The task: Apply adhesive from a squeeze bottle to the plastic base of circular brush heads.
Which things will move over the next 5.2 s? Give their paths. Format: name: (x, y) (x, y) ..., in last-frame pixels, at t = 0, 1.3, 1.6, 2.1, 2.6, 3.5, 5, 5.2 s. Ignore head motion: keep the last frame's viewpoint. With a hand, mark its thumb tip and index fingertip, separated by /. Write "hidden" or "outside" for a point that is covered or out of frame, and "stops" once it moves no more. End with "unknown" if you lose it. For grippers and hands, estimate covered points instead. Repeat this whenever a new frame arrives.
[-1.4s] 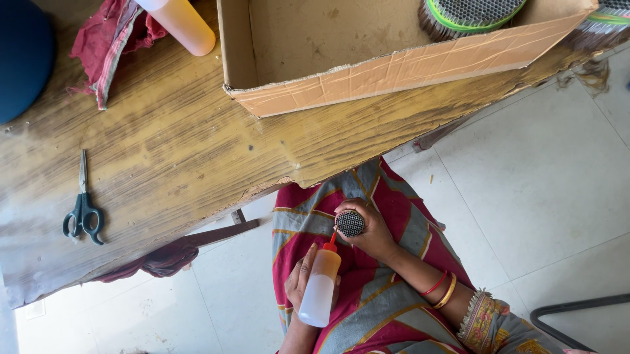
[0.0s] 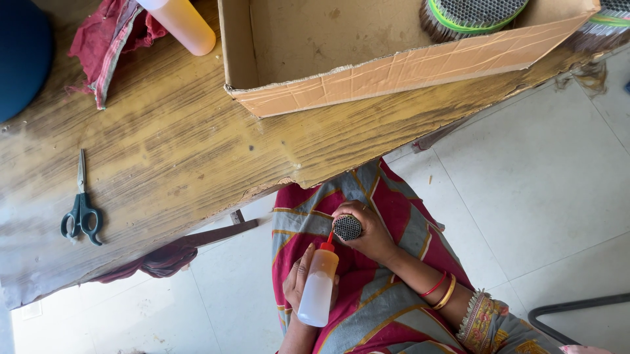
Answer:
squeeze bottle with red nozzle: (319, 285) (317, 288) (318, 280) (136, 275) outside (10, 74) (309, 331) (314, 325)
small round bundle of brush heads: (348, 227) (349, 224) (350, 218) (247, 184) (155, 147) (155, 147) (349, 251) (347, 254)
red cloth rag: (112, 37) (112, 37) (112, 37) (112, 37) (112, 37) outside (103, 81) (103, 81)
left hand: (339, 267)/(315, 247) (340, 271)/(312, 247) (336, 264)/(314, 242) (151, 270)/(147, 230) outside outside/(51, 55) (331, 321)/(320, 294) (337, 316)/(321, 287)
right hand: (336, 236)/(336, 215) (335, 233)/(339, 212) (336, 228)/(339, 208) (206, 243)/(198, 187) (80, 111)/(59, 72) (38, 14)/(50, 14) (343, 270)/(336, 245) (344, 272)/(332, 246)

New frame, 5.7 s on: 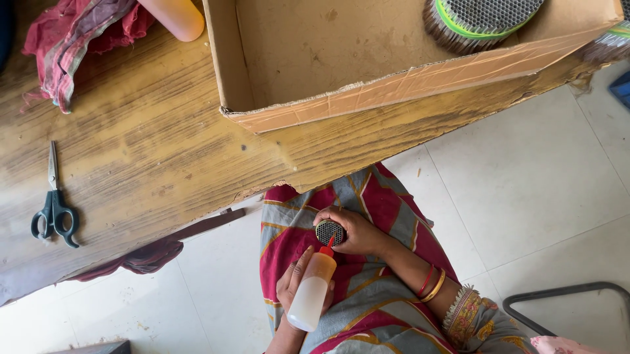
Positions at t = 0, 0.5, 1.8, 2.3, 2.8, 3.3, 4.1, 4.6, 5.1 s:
squeeze bottle with red nozzle: (312, 290) (318, 288) (324, 288) (325, 290) (313, 292) (322, 289) stops
small round bundle of brush heads: (330, 232) (329, 232) (329, 231) (329, 230) (336, 221) stops
right hand: (327, 247)/(317, 222) (325, 248)/(318, 222) (325, 249)/(319, 222) (325, 247)/(320, 219) (330, 241)/(324, 211) stops

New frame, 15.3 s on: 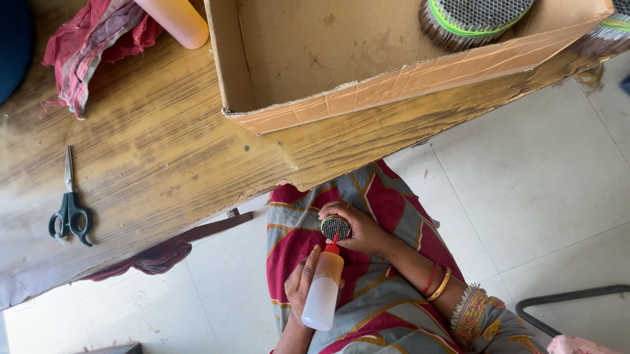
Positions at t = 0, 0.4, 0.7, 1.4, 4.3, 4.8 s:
small round bundle of brush heads: (335, 227) (335, 228) (334, 228) (335, 227) outside outside
right hand: (328, 243)/(322, 216) (328, 242)/(322, 216) (327, 243)/(322, 217) (326, 244)/(322, 216) outside outside

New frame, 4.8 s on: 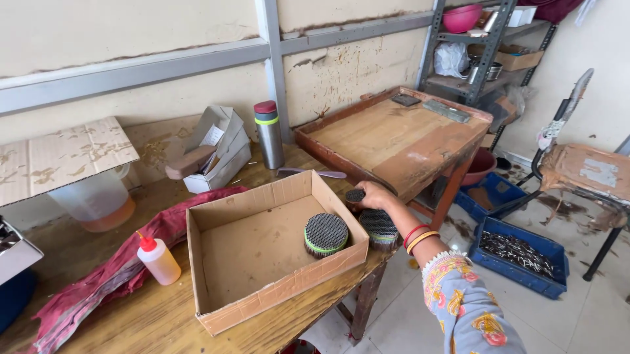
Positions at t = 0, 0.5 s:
small round bundle of brush heads: (355, 198) (353, 230)
right hand: (354, 211)/(354, 193) (195, 295)/(176, 277)

